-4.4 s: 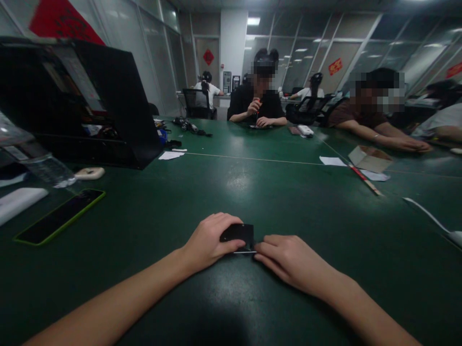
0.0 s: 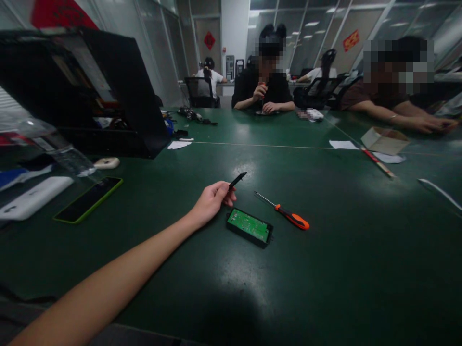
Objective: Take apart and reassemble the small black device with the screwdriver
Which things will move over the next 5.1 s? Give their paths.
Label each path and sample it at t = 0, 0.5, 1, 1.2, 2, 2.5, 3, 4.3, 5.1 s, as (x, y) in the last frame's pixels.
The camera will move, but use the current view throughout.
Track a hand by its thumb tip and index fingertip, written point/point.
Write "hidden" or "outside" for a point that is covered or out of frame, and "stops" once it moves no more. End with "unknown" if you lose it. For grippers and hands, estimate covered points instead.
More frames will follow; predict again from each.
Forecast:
black device cover plate: (236, 181) (235, 181) (239, 182) (241, 184) (251, 221) (247, 220) (248, 219) (250, 209) (249, 200)
black device body with green circuit board: (249, 227) (249, 227) (249, 227) (249, 227) (254, 233) (251, 231) (248, 229) (247, 217) (245, 208)
left hand: (229, 182)/(235, 192) (229, 182)/(236, 192) (232, 186)/(235, 190) (234, 189)/(237, 189) (255, 234)/(252, 214) (250, 235)/(254, 211) (236, 230)/(247, 209) (235, 193)/(243, 185) (252, 195)/(249, 185)

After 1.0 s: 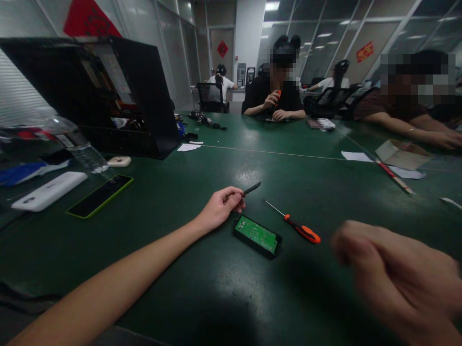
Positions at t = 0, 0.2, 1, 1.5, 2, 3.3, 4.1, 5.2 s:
black device cover plate: (250, 190) (252, 192) (261, 232) (256, 230) (257, 229) (260, 218) (259, 209) (245, 190)
black device body with green circuit board: (257, 236) (257, 236) (263, 245) (259, 242) (257, 240) (257, 227) (254, 217) (244, 195)
left hand: (242, 193)/(245, 197) (244, 197)/(247, 197) (265, 245)/(262, 224) (259, 246)/(264, 221) (245, 240)/(256, 218) (245, 201)/(253, 193) (263, 205)/(259, 194) (254, 199)/(251, 196)

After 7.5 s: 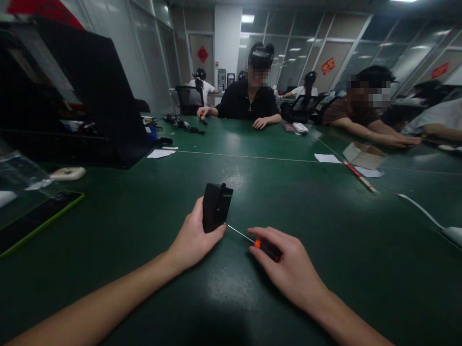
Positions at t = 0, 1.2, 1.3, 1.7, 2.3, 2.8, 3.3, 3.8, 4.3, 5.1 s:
black device cover plate: (223, 208) (229, 211) (228, 211) (228, 211) (230, 215) (230, 213) (228, 213) (219, 207) (220, 204) (226, 208)
black device body with green circuit board: (212, 206) (218, 208) (217, 208) (217, 209) (220, 215) (221, 214) (219, 211) (212, 208) (212, 205) (215, 206)
orange and black screwdriver: (260, 245) (257, 243) (257, 243) (245, 233) (250, 236) (249, 237) (248, 241) (244, 229) (239, 238) (248, 245)
left hand: (226, 223)/(219, 200) (225, 217)/(224, 210) (225, 218)/(224, 211) (222, 221)/(220, 206) (223, 226)/(219, 206) (223, 225)/(218, 206) (223, 224)/(218, 206) (218, 208)/(219, 213) (219, 208)/(218, 210) (223, 219)/(216, 200)
right hand: (253, 246)/(246, 233) (255, 247)/(242, 229) (255, 246)/(242, 229) (257, 251)/(244, 233) (258, 249)/(248, 236) (255, 244)/(247, 239) (251, 244)/(241, 235) (254, 242)/(243, 227) (252, 250)/(239, 235) (251, 243)/(238, 245)

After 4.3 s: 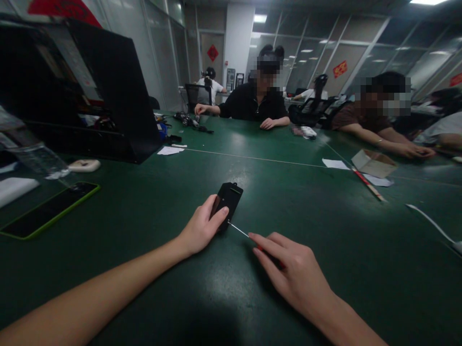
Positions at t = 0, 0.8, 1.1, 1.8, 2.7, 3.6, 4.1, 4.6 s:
black device cover plate: (229, 204) (235, 208) (232, 206) (245, 225) (241, 245) (248, 244) stops
black device body with green circuit board: (221, 204) (223, 206) (222, 205) (236, 227) (242, 253) (247, 255) stops
orange and black screwdriver: (248, 237) (256, 245) (264, 248) (269, 243) (261, 235) (290, 250) (302, 246) (293, 252)
left hand: (229, 208)/(226, 210) (232, 218)/(225, 199) (231, 215)/(225, 203) (251, 236)/(243, 208) (243, 253)/(249, 233) (256, 253)/(251, 235) (259, 257)/(252, 236) (256, 254)/(253, 238)
right hand: (259, 250)/(246, 235) (258, 243)/(245, 244) (271, 258)/(252, 242) (251, 242)/(248, 226) (262, 237)/(256, 234) (312, 253)/(294, 247) (323, 254)/(305, 246) (311, 258)/(297, 252)

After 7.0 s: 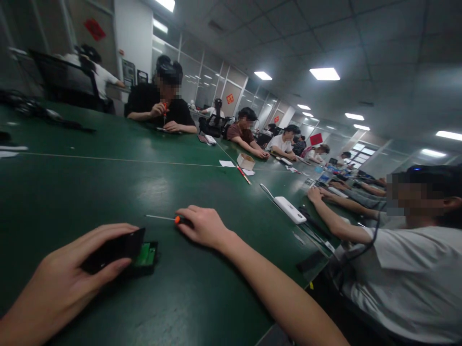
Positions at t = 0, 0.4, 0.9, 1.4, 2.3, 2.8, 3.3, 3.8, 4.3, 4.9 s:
black device cover plate: (115, 250) (115, 250) (51, 219) (62, 211) (134, 243) (139, 237) (139, 232) (141, 234) (139, 234) (133, 243)
black device body with green circuit board: (139, 259) (139, 259) (126, 254) (147, 229) (149, 262) (144, 253) (145, 247) (147, 249) (145, 249) (140, 258)
orange and black screwdriver: (178, 220) (172, 213) (151, 214) stops
left hand: (128, 251)/(133, 228) (131, 258)/(135, 232) (23, 199)/(81, 208) (33, 199)/(82, 197) (139, 262)/(140, 213) (128, 252)/(136, 224) (107, 223)/(132, 213) (111, 226)/(133, 217) (109, 224)/(133, 215) (127, 236)/(128, 226)
right hand: (180, 226)/(178, 214) (172, 228)/(171, 216) (125, 268)/(137, 231) (148, 237)/(153, 218) (149, 232)/(138, 232) (167, 212)/(140, 229) (162, 219)/(150, 222) (163, 216)/(149, 224) (155, 226)/(148, 223) (144, 241)/(140, 226)

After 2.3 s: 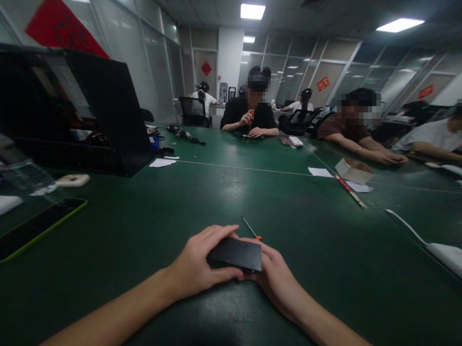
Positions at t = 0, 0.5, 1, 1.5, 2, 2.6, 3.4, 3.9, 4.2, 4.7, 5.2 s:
black device cover plate: (236, 254) (238, 248) (238, 244) (239, 246) (238, 245) (233, 251) (228, 247) (245, 227) (243, 233) (242, 244) (245, 249)
black device body with green circuit board: (239, 268) (236, 259) (237, 253) (238, 255) (236, 255) (233, 262) (224, 252) (238, 230) (234, 233) (231, 238) (235, 243)
left hand: (239, 274)/(241, 228) (232, 261)/(236, 234) (220, 229)/(233, 223) (221, 232)/(233, 227) (220, 230)/(232, 225) (230, 244)/(230, 234) (228, 237)/(231, 223) (253, 251)/(251, 224) (259, 264)/(253, 232) (258, 272)/(256, 239) (262, 295)/(257, 238)
right hand: (246, 248)/(236, 241) (262, 233)/(237, 239) (257, 239)/(244, 235) (259, 236)/(243, 236) (251, 243)/(242, 234) (243, 255)/(237, 236) (237, 260)/(231, 240) (249, 245)/(243, 226) (251, 248)/(239, 228) (249, 257)/(232, 245) (251, 266)/(236, 239)

